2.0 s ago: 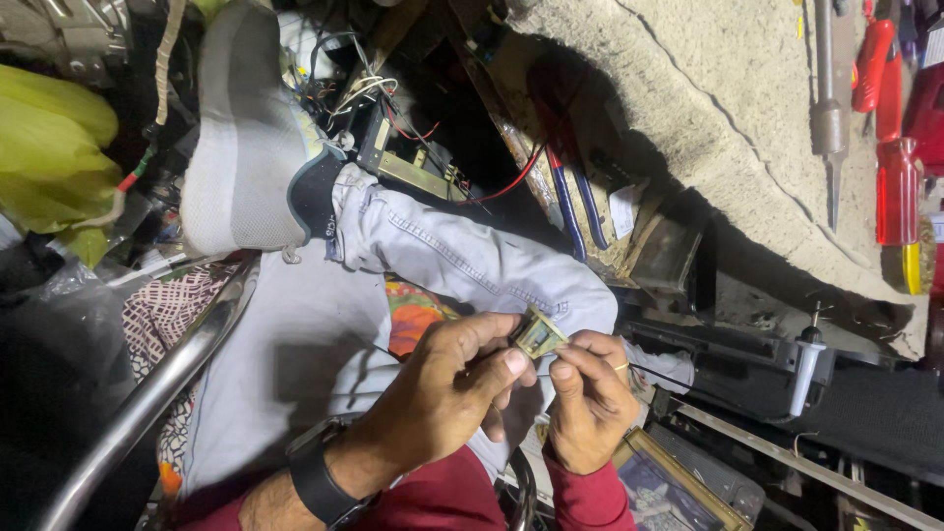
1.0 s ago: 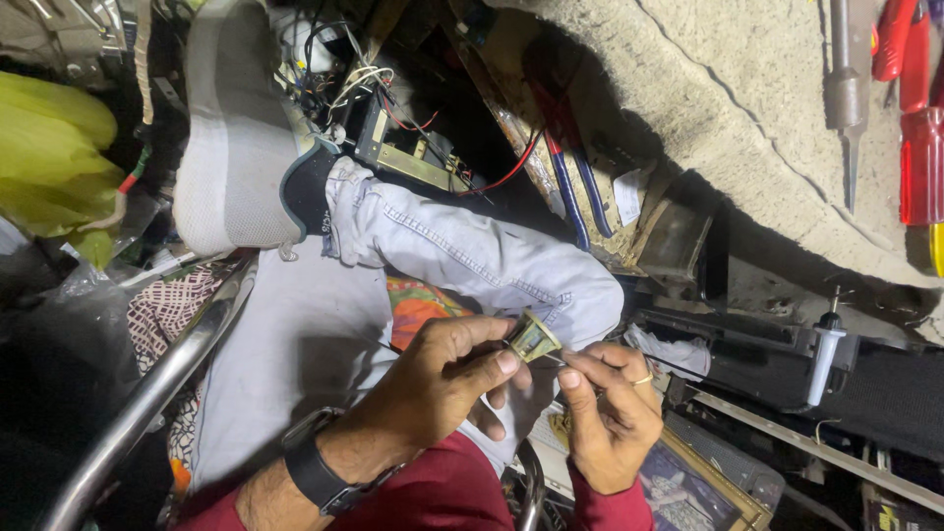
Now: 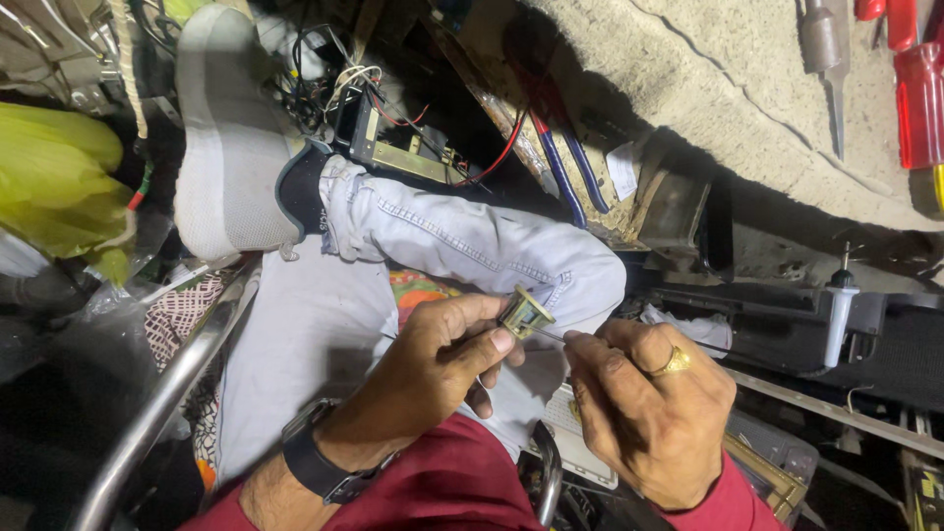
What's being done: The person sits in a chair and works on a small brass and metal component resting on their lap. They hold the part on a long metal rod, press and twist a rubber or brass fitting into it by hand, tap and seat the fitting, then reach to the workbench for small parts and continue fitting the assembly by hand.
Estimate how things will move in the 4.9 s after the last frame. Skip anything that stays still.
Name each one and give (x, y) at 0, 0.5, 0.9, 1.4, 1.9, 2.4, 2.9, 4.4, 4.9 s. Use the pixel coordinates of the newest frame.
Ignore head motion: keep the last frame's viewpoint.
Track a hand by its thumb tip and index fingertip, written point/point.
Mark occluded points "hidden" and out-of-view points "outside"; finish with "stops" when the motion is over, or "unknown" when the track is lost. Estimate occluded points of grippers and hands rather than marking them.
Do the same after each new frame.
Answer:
left hand: (508, 336)/(532, 321) (507, 339)/(523, 320) (500, 342)/(522, 322) (513, 355)/(513, 319) (521, 347)/(517, 305) (515, 342)/(515, 301) (513, 346)/(509, 299) (526, 354)/(527, 313) (516, 355)/(519, 319)
right hand: (575, 372)/(576, 337) (572, 361)/(567, 339) (578, 371)/(578, 344) (577, 378)/(572, 346) (564, 353)/(575, 340) (554, 353)/(563, 340) (567, 368)/(573, 353) (560, 357)/(571, 346) (552, 364)/(561, 354)

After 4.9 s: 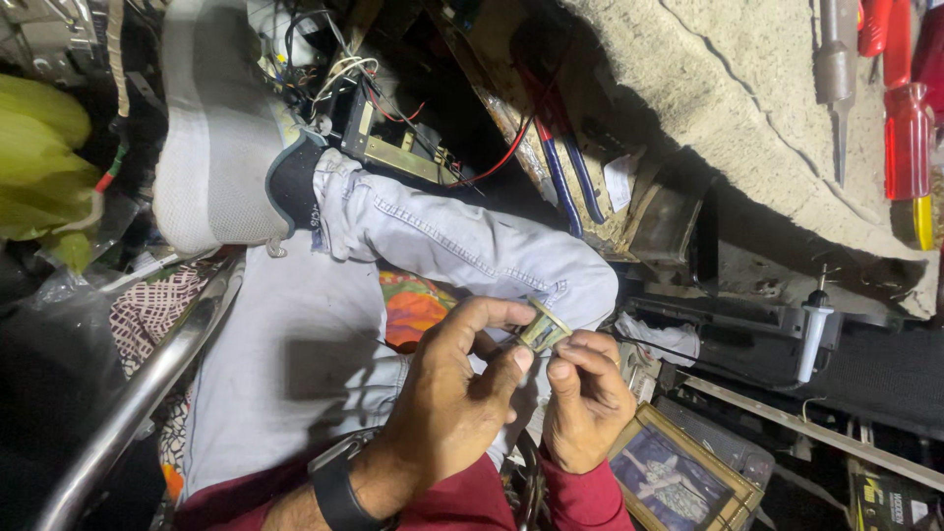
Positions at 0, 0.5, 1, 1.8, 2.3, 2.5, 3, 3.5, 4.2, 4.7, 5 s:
metal rod with brass flanged head: (541, 332) (536, 321) (476, 288) (450, 267) (440, 262) (450, 270) (444, 278) (429, 259) (478, 285) (494, 299) (497, 296)
small pink-handled screwdriver: hidden (591, 370) (520, 357) (455, 281) (482, 299) (485, 304) (471, 298) (499, 300) (541, 310) hidden hidden
left hand: (527, 355)/(530, 318) (522, 350)/(522, 316) (487, 311)/(479, 245) (460, 287)/(436, 216) (450, 277)/(419, 197) (462, 287)/(433, 209) (456, 296)/(422, 217) (450, 275)/(422, 189) (462, 299)/(483, 237) (473, 306)/(515, 260) (478, 304)/(520, 252)
right hand: (553, 364)/(563, 354) (595, 382)/(605, 370) (517, 371)/(530, 339) (460, 343)/(473, 290) (484, 365)/(502, 297) (484, 364)/(503, 317) (472, 358)/(489, 308) (501, 366)/(519, 312) (512, 312)/(510, 289) (523, 324)/(524, 304) (521, 318)/(523, 297)

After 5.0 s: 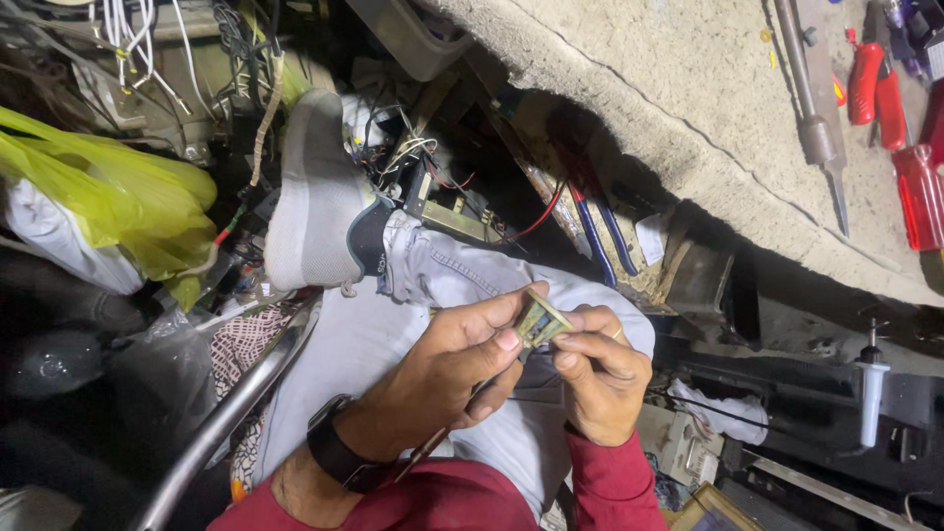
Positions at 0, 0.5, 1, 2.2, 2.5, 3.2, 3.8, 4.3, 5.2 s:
metal rod with brass flanged head: (533, 327) (533, 321) (508, 331) (514, 342) (505, 342) (508, 338) (518, 343) (542, 336) (543, 338)
small pink-handled screwdriver: hidden hidden (558, 330) (553, 341) (559, 337) (558, 338) (558, 338) (579, 358) (580, 355)
left hand: (515, 330)/(554, 293) (513, 332)/(550, 282) (501, 315)/(540, 324) (504, 323)/(538, 350) (492, 332)/(521, 338) (504, 319)/(534, 345) (516, 324)/(549, 351) (531, 338)/(556, 322) (530, 346)/(545, 313)
right hand: (557, 356)/(559, 338) (557, 356)/(558, 339) (570, 357)/(578, 338) (576, 378)/(567, 341) (583, 362)/(577, 340) (585, 373)/(563, 332) (588, 379)/(577, 346) (598, 385)/(600, 366) (610, 385)/(601, 359)

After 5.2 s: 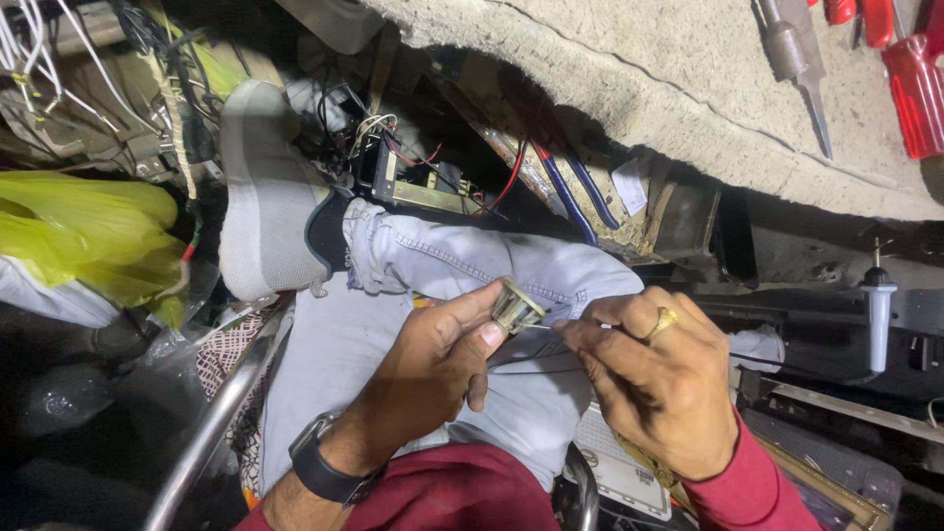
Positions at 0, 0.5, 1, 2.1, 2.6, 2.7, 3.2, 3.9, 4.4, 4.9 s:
metal rod with brass flanged head: (512, 313) (510, 311) (510, 313) (505, 317) (496, 304) (496, 303) (473, 284) (433, 286) (433, 294) (419, 295)
small pink-handled screwdriver: (547, 327) hidden hidden (562, 322) (538, 336) (536, 333) (547, 326) (470, 313) (457, 318) (445, 314)
left hand: (497, 324)/(513, 285) (496, 331)/(511, 282) (491, 335)/(503, 284) (488, 322)/(520, 317) (484, 311)/(495, 295) (489, 316)/(494, 298) (476, 309)/(444, 236) (457, 304)/(434, 250) (457, 307)/(433, 258) (451, 312)/(433, 258)
right hand: (584, 354)/(568, 329) (605, 358)/(554, 314) (580, 352)/(549, 323) (597, 344)/(582, 320) (552, 365)/(555, 349) (553, 362)/(557, 348) (553, 349)/(551, 316) (485, 350)/(484, 313) (466, 350)/(478, 357) (458, 374)/(465, 326)

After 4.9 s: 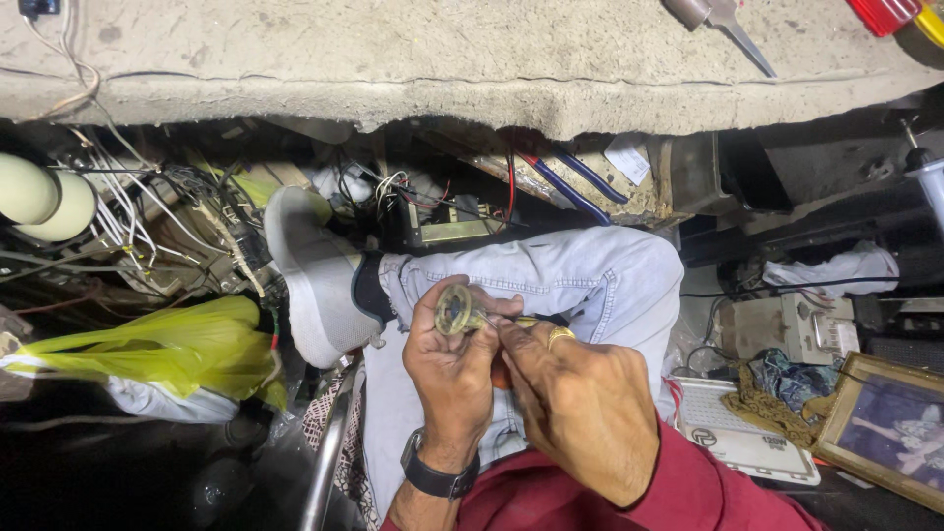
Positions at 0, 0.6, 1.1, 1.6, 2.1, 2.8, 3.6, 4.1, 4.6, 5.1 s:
metal rod with brass flanged head: (463, 313) (458, 309) (459, 307) (465, 307) (505, 316) (514, 299) (503, 311) (502, 301) (514, 308) (509, 309)
small pink-handled screwdriver: (488, 322) (498, 326) (488, 322) (502, 326) (743, 116) outside stops
left hand: (495, 319)/(466, 278) (496, 316)/(463, 277) (491, 320)/(466, 272) (498, 322)/(469, 268) (525, 321)/(484, 262) (522, 300)/(490, 249) (502, 301)/(457, 263) (502, 297)/(457, 263) (517, 310)/(475, 269) (512, 306)/(468, 267)
right hand: (513, 369)/(505, 326) (519, 362)/(513, 331) (506, 365)/(501, 325) (523, 367)/(519, 334) (739, 151)/(761, 135) (562, 395)/(544, 403) (554, 376)/(567, 377) (569, 377)/(555, 367) (562, 381)/(566, 381) (577, 380)/(552, 378)

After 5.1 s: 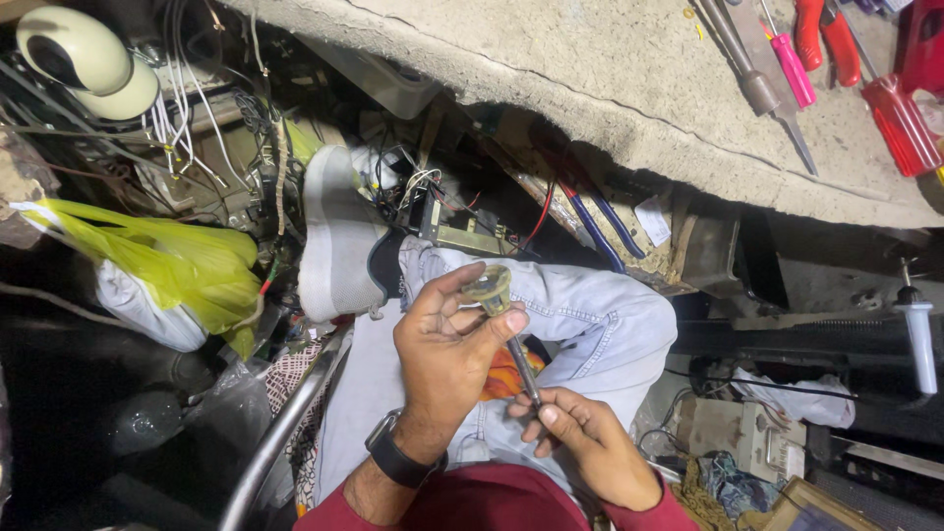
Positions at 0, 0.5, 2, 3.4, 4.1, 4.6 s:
metal rod with brass flanged head: (506, 322) (503, 324) (487, 311) (483, 318) (469, 315) (483, 313)
left hand: (515, 315)/(483, 268) (510, 317)/(483, 273) (485, 295)/(459, 247) (474, 311)/(459, 264) (466, 307)/(449, 261) (472, 299)/(453, 252)
right hand: (547, 411)/(523, 404) (529, 398)/(534, 396) (547, 383)/(526, 401) (553, 404)/(541, 412) (536, 404)/(524, 411) (543, 404)/(542, 401)

